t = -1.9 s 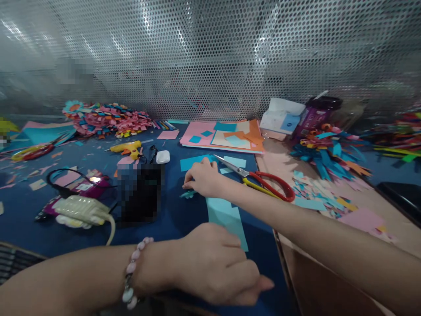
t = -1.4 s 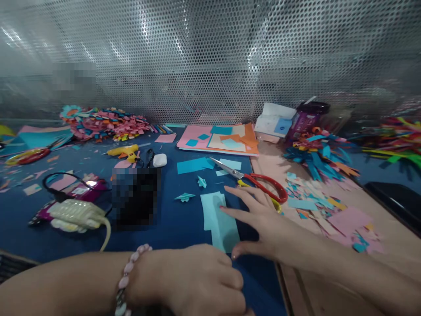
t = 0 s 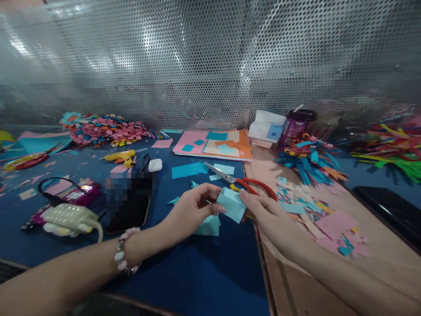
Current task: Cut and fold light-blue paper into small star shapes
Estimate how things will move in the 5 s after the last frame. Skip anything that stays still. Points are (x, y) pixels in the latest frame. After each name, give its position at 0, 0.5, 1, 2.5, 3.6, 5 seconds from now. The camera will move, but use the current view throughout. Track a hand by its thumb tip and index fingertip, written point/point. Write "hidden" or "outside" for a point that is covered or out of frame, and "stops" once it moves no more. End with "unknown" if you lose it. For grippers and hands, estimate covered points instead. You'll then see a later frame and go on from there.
light-blue paper sheet: (231, 205) (228, 200) (215, 200) (224, 199) stops
left hand: (228, 207)/(222, 195) (224, 199)/(225, 188) (223, 193)/(231, 198) (226, 199)/(229, 201) (228, 204)/(227, 193) (224, 201)/(222, 200)
right hand: (241, 196)/(237, 216) (240, 189)/(237, 193) (235, 211)/(224, 197) (229, 209)/(233, 207) stops

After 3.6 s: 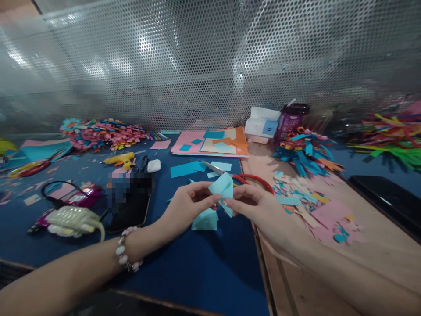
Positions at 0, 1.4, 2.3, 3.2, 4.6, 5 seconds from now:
light-blue paper sheet: (222, 190) (221, 191) (221, 191) (221, 193) (227, 203) (228, 206)
left hand: (223, 198)/(223, 188) (219, 196)/(219, 195) (219, 198)/(216, 196) (218, 199)/(215, 197) (225, 207)/(224, 209) (225, 209)/(224, 211)
right hand: (224, 199)/(227, 198) (224, 200)/(227, 200) (221, 205)/(228, 207) (221, 215)/(230, 226) (221, 214)/(229, 221) (224, 213)/(236, 223)

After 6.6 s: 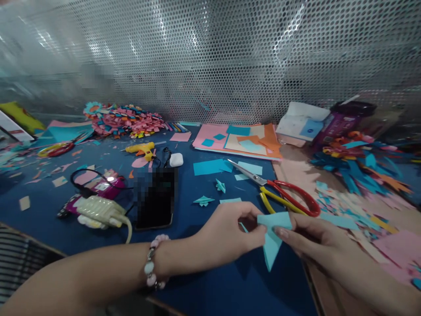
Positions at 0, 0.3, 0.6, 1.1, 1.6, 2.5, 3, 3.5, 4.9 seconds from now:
light-blue paper sheet: (273, 234) (275, 235) (278, 233) (276, 232) (276, 229) (274, 223) (280, 222) (281, 224) (280, 226)
left hand: (269, 231)/(268, 231) (273, 229)/(270, 230) (273, 228)/(271, 229) (277, 230)/(269, 234) (277, 228)/(272, 229) (281, 233)/(273, 223) (284, 235)/(271, 231) (289, 242)/(279, 235) (287, 240)/(282, 247)
right hand: (275, 228)/(287, 244) (282, 227)/(295, 252) (285, 227)/(299, 251) (285, 233)/(290, 256) unknown

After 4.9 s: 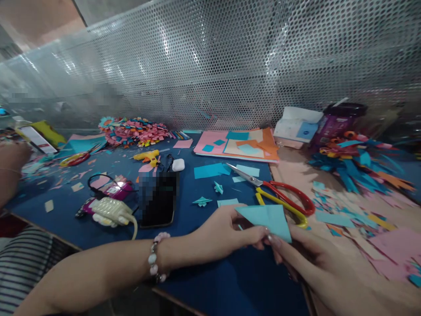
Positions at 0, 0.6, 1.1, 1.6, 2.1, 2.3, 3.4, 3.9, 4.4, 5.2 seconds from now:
light-blue paper sheet: (268, 220) (269, 219) (271, 222) (253, 199) (256, 200) (269, 218) (270, 209) (229, 167) (223, 160) (224, 169)
red and yellow scissors: (268, 188) (268, 188) (268, 188) (267, 189) (275, 192) (271, 195) (285, 177) hidden hidden (293, 227)
left hand: (271, 231)/(270, 239) (271, 232)/(271, 239) (273, 236)/(274, 238) (259, 209)/(253, 217) (262, 212)/(258, 212) (271, 230)/(269, 223) (270, 221)/(270, 223) (236, 177)/(236, 177) (230, 171)/(231, 171) (234, 181)/(237, 182)
right hand: (269, 236)/(276, 257) (269, 235)/(274, 255) (272, 239)/(276, 258) (278, 204)/(282, 198) (276, 196)/(284, 202) (269, 203)/(268, 205) (285, 199)/(284, 180) unknown

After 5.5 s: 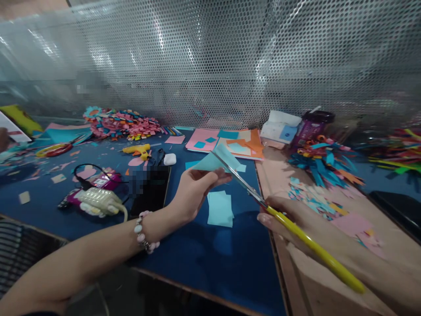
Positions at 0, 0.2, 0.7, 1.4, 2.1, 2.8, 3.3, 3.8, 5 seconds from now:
light-blue paper sheet: (214, 161) (215, 160) (215, 160) (215, 162) (214, 162) (214, 163) (222, 173) (242, 207) (237, 187)
red and yellow scissors: (269, 210) (270, 211) (269, 210) (269, 210) (270, 212) (267, 212) (279, 193) (274, 204) (279, 202)
left hand: (223, 172)/(226, 174) (223, 171)/(226, 175) (224, 171)/(227, 173) (225, 172)/(230, 169) (225, 172)/(230, 170) (226, 171)/(231, 172) (223, 169)/(228, 185) (246, 202)/(251, 232) (238, 182)/(229, 181)
right hand: (254, 220)/(268, 227) (253, 221)/(268, 226) (253, 219)/(265, 223) (251, 217)/(273, 229) (252, 217)/(272, 232) (249, 217)/(274, 233) (267, 192)/(266, 204) (258, 204)/(257, 202) (256, 216)/(260, 193)

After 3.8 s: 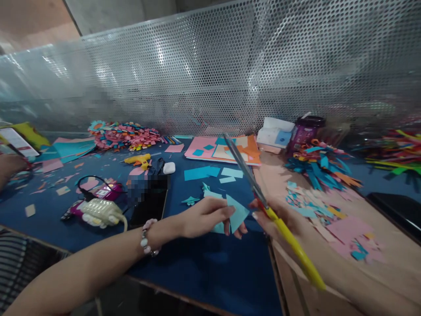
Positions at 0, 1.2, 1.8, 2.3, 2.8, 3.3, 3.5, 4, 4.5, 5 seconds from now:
light-blue paper sheet: (236, 213) (231, 193) (224, 186) (223, 187) (221, 186) (218, 185) stops
red and yellow scissors: (268, 209) (273, 207) (274, 213) (274, 220) stops
left hand: (239, 208)/(246, 238) (232, 189)/(224, 188) (218, 178)/(214, 182) (218, 177)/(213, 184) (216, 174)/(211, 183) (214, 174)/(207, 181) stops
right hand: (251, 209)/(252, 208) (251, 221)/(255, 198) (258, 213)/(275, 227) (257, 222)/(279, 236) stops

